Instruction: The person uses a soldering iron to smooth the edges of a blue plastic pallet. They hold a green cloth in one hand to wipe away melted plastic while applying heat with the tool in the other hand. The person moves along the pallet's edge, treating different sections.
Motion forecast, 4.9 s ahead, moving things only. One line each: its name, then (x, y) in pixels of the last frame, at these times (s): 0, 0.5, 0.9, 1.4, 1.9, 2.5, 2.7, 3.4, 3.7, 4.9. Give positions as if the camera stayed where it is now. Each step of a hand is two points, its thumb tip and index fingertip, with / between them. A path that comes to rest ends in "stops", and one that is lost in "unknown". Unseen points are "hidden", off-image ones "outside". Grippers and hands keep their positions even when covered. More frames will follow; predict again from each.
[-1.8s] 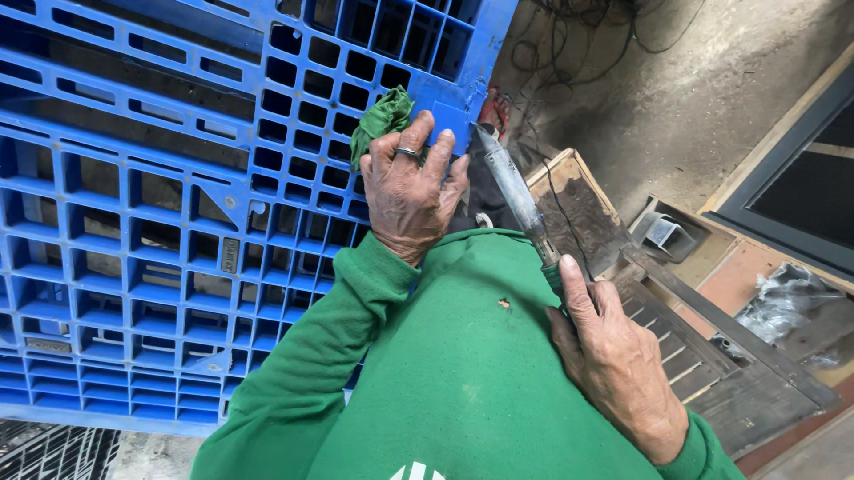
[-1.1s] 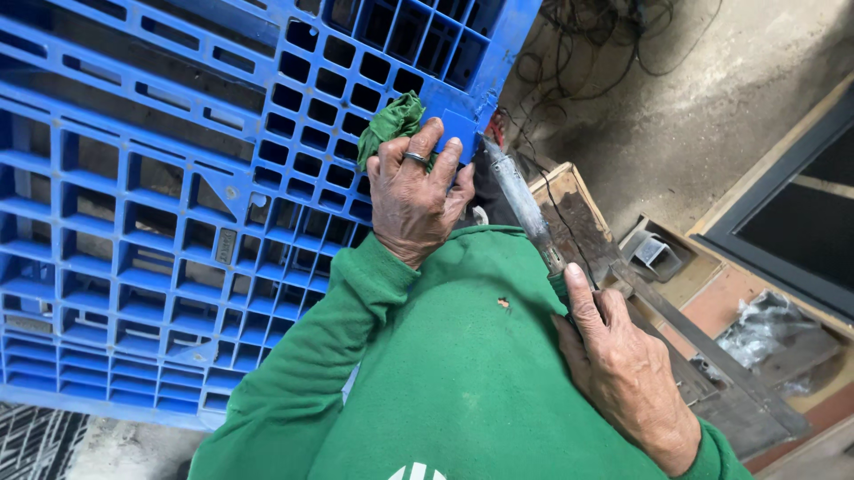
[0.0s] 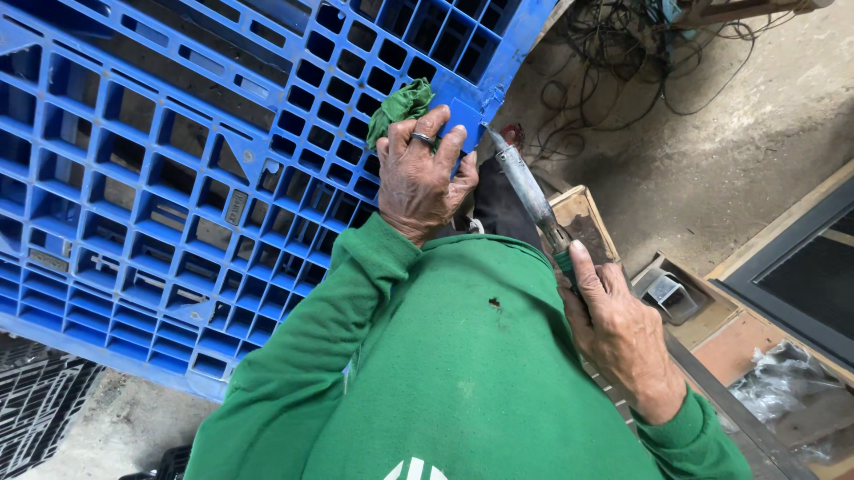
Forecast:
soldering iron with green handle: (543, 216) (545, 219) (548, 221) (546, 221) (536, 220) (531, 216) (530, 214) (539, 208) (563, 209) (620, 121)
small flat blue plastic piece: (463, 121) (470, 129) (473, 132) (473, 132) (466, 125) (459, 113) (456, 109) (461, 108) (470, 104) (489, 136)
left hand: (468, 158)/(461, 129) (475, 159)/(466, 130) (476, 158)/(469, 129) (475, 159)/(468, 127) (473, 155)/(466, 126) (468, 150)/(461, 118) (467, 149)/(459, 117) (460, 147)/(454, 117) (461, 145)/(457, 112) (477, 163)/(477, 113)
right hand: (563, 292)/(578, 239) (563, 294)/(582, 241) (568, 292)/(584, 241) (560, 292)/(576, 244) (548, 291)/(564, 244) (539, 290)/(560, 238) (540, 294)/(562, 238) (559, 291)/(576, 233) (591, 283)/(603, 229) (719, 146)/(666, 103)

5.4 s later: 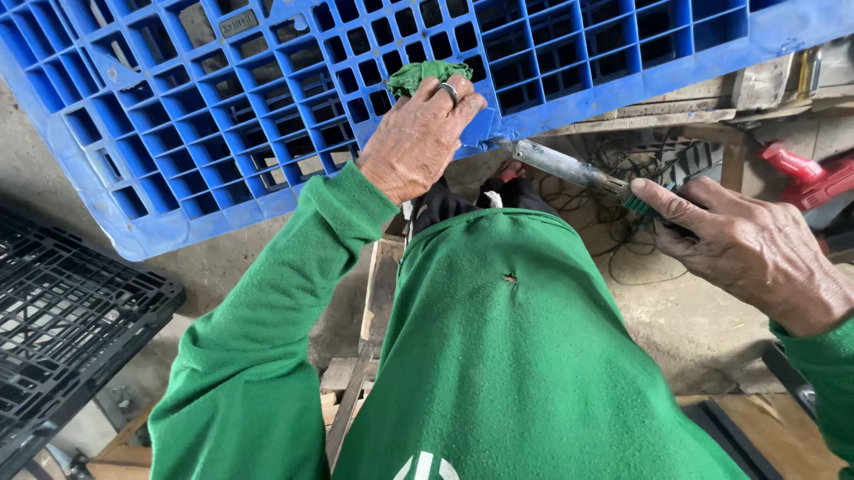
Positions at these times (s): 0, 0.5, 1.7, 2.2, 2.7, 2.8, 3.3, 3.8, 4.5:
soldering iron with green handle: (596, 180) (650, 175) (841, 292) outside (745, 203) (676, 214) (571, 279) (566, 276) (610, 216)
crumpled green cloth: (427, 75) (427, 75) (427, 75) (427, 75) (427, 75) (427, 75) (443, 156) (456, 145) (467, 135)
small flat blue plastic piece: (475, 129) (428, 124) outside outside hidden hidden hidden hidden hidden
left hand: (460, 145)/(476, 101) (429, 135)/(421, 122) outside/(843, 107) (812, 214)/(816, 198) (419, 169)/(421, 134) (436, 209)/(445, 152) (447, 178)/(443, 146) (465, 172)/(451, 118) (479, 158)/(457, 107)
right hand: (661, 242)/(635, 178) (663, 249)/(662, 229) (775, 323)/(765, 306) (852, 284)/(843, 275) (704, 282)/(706, 263) (644, 297)/(646, 272) (575, 348)/(591, 308) (591, 348)/(603, 300) (679, 267)/(671, 207)

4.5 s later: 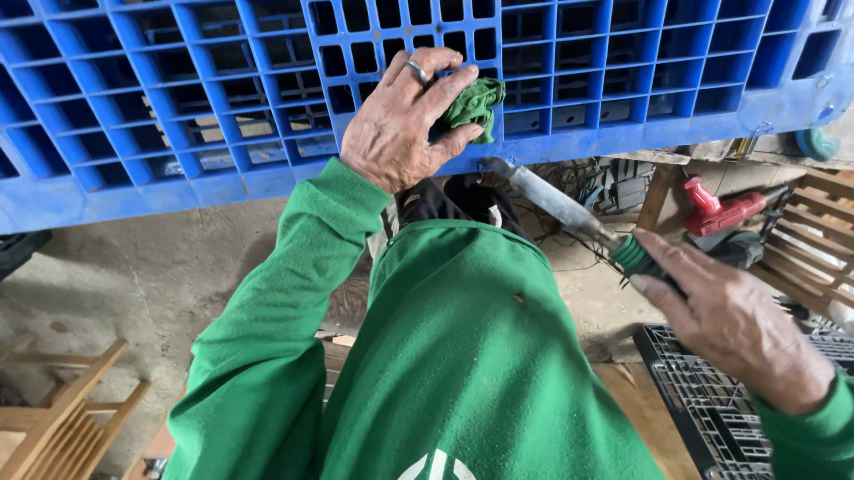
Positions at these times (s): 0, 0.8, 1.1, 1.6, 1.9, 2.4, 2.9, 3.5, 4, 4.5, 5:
soldering iron with green handle: (588, 225) (602, 201) (615, 188) (619, 184) (596, 201) (541, 261) (539, 267) (547, 256) (538, 268) (529, 271) (539, 264)
crumpled green cloth: (471, 105) (479, 109) (478, 113) (475, 113) (472, 112) (490, 111) (490, 107) stops
left hand: (475, 134)/(469, 70) (482, 131)/(476, 74) (479, 132)/(476, 72) (477, 135)/(475, 74) (477, 137)/(471, 75) (489, 143)/(487, 76) (488, 139)/(483, 74) (489, 140)/(482, 72) stops
right hand: (640, 286)/(646, 229) (664, 242)/(645, 195) (676, 227)/(666, 196) (692, 229)/(673, 190) (662, 251)/(650, 200) (551, 330)/(573, 283) (541, 329)/(567, 282) (552, 326)/(576, 279) (525, 345)/(561, 299) (520, 344)/(551, 298) (526, 338)/(562, 295)

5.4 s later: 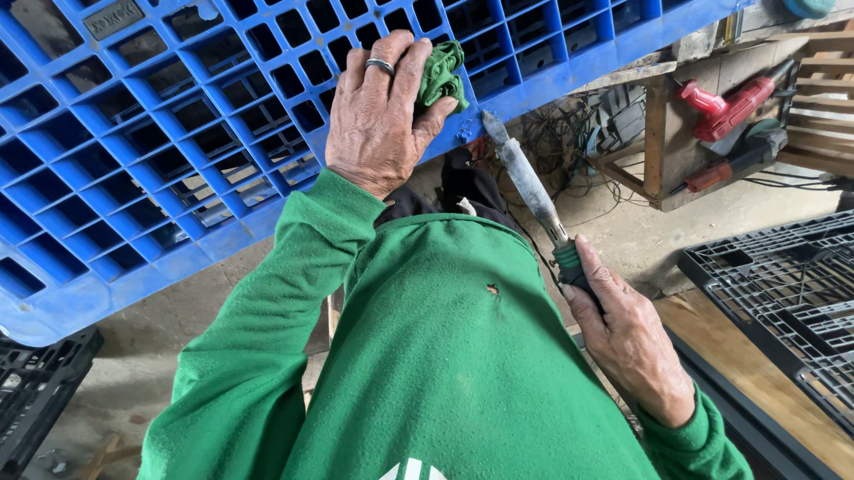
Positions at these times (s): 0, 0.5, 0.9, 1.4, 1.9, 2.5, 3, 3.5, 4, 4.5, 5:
soldering iron with green handle: (547, 215) (541, 221) (542, 217) (547, 212) (554, 217) (515, 224) (533, 216) (522, 220) (537, 205) (540, 215) (503, 217)
crumpled green cloth: (442, 75) (440, 75) (441, 76) (443, 77) (444, 75) (455, 72) (453, 76) (451, 73) (452, 70) (453, 76) (448, 57)
left hand: (454, 105)/(421, 40) (453, 105)/(419, 41) (453, 105)/(421, 42) (454, 106)/(422, 43) (453, 105)/(426, 44) (457, 102)/(447, 45) (456, 104)/(445, 46) (453, 104)/(443, 45) (455, 104)/(444, 48) (448, 97)/(447, 55) (447, 82)/(443, 37)
right hand: (569, 292)/(582, 236) (566, 297)/(574, 235) (570, 295)/(578, 231) (571, 291)/(583, 231) (564, 291)/(583, 239) (515, 305)/(540, 254) (535, 293)/(556, 240) (535, 298)/(550, 241) (545, 288)/(562, 233) (546, 292)/(566, 233) (512, 298)/(532, 243)

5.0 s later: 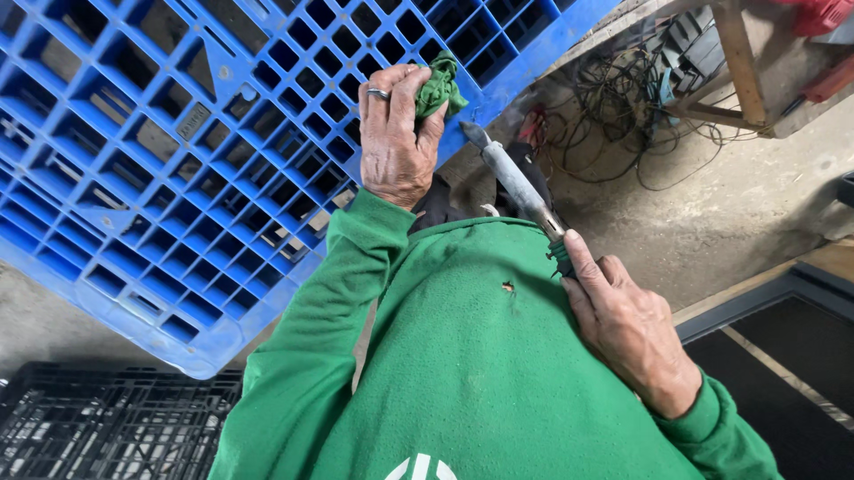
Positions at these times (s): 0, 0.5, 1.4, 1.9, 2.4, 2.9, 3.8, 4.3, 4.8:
soldering iron with green handle: (538, 211) (514, 212) (512, 207) (520, 187) (530, 189) (525, 206) (532, 214) stops
left hand: (446, 107)/(426, 74) (441, 92)/(422, 54) (437, 93)/(416, 55) (438, 99)/(418, 61) (441, 98)/(419, 61) (443, 98)/(421, 61) (447, 100)/(428, 64) stops
right hand: (570, 288)/(574, 230) (519, 289)/(541, 237) (513, 281)/(537, 226) (527, 269)/(549, 210) (553, 270)/(565, 206) (546, 286)/(559, 224) (543, 287)/(556, 238) (545, 289)/(556, 235) (544, 288)/(556, 231)

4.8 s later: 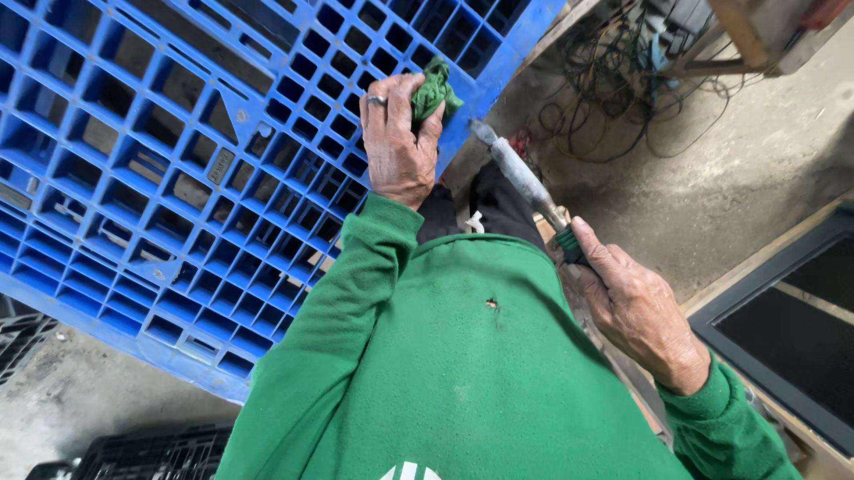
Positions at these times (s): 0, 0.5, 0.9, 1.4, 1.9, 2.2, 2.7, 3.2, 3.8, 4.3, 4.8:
soldering iron with green handle: (544, 204) (545, 177) (553, 179) (551, 183) (545, 192) (545, 201) (556, 171) (576, 148) (583, 148) (592, 159) (597, 171)
crumpled green cloth: (432, 91) (435, 89) (435, 92) (436, 90) (435, 91) (435, 91) (438, 92) (438, 93) (437, 92) (469, 80) (492, 78)
left hand: (443, 111)/(419, 79) (444, 105)/(424, 74) (446, 109)/(422, 79) (448, 108)/(423, 78) (446, 107)/(423, 79) (447, 109)/(422, 80) (449, 110)/(424, 81) (449, 110)/(426, 81) (451, 110)/(428, 78) (472, 100)/(468, 65) (494, 100)/(486, 65)
right hand: (576, 274)/(577, 216) (575, 254)/(581, 193) (590, 254)/(591, 192) (591, 254)/(588, 192) (586, 263)/(583, 202) (583, 274)/(581, 213) (595, 245)/(592, 183) (609, 224)/(611, 160) (620, 227)/(625, 161) (607, 245)/(624, 192) (605, 259)/(626, 207)

